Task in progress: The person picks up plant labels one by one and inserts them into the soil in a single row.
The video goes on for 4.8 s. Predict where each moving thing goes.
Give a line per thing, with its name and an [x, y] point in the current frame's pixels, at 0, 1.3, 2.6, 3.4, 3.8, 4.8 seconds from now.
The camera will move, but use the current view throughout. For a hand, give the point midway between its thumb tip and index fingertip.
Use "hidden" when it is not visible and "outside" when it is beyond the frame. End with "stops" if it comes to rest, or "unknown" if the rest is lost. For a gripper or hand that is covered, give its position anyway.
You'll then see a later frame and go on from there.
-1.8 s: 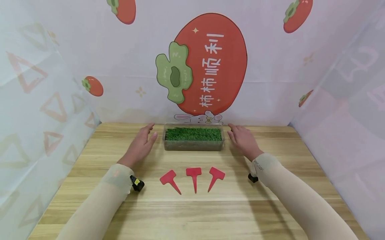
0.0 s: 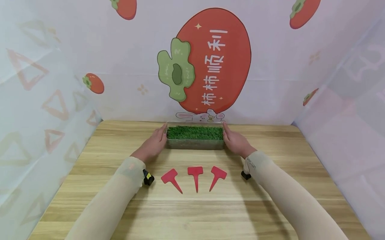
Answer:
clear planter box with green grass: [196, 136] [197, 138] [196, 144] stops
left hand: [163, 127] [164, 131] [163, 138] stops
right hand: [220, 127] [222, 127] [223, 134] stops

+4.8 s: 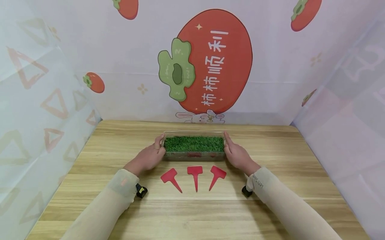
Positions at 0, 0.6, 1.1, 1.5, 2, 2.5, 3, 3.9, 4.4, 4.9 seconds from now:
red T-shaped plant label: [217, 175] [217, 175] [217, 175] [217, 175] [216, 175] [216, 175] [216, 175] [216, 174] [215, 171] [216, 158]
right hand: [222, 137] [221, 137] [225, 144] [214, 171] [211, 177] [211, 175] [210, 175] [213, 169] [214, 166] [215, 154]

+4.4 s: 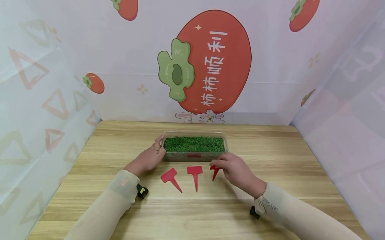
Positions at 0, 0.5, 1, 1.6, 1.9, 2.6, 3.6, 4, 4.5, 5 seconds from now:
red T-shaped plant label: [215, 171] [216, 157] [215, 146] [216, 138] [217, 138] [215, 140] stops
right hand: [214, 166] [215, 154] [215, 143] [215, 135] [215, 135] [213, 137] [211, 140] [211, 140] [211, 139] [211, 137]

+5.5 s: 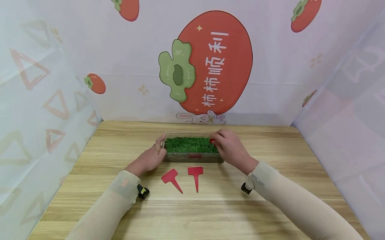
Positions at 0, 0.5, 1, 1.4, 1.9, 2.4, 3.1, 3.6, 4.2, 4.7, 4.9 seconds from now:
red T-shaped plant label: [196, 174] [196, 174] [196, 174] [196, 175] [195, 176] [195, 176] [195, 177] [197, 178] [197, 179] [196, 165] [196, 155]
right hand: [208, 141] [196, 156] [188, 181] [187, 184] [187, 185] [187, 182] [187, 183] [189, 176] [193, 175] [193, 162] [193, 152]

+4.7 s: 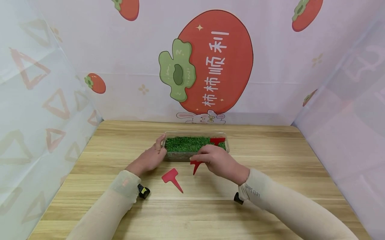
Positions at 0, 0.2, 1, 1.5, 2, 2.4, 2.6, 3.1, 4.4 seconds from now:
red T-shaped plant label: [196, 165] [196, 155] [199, 138] stops
right hand: [193, 162] [193, 152] [195, 136] [194, 137] stops

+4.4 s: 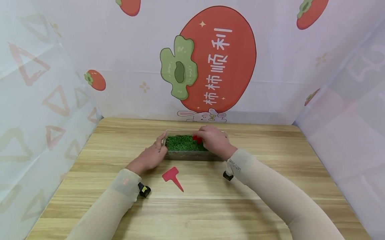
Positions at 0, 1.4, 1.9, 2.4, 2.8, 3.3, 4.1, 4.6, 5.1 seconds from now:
right hand: [193, 138] [192, 138] [193, 139] [193, 138] [183, 151] [171, 172] [169, 188] stops

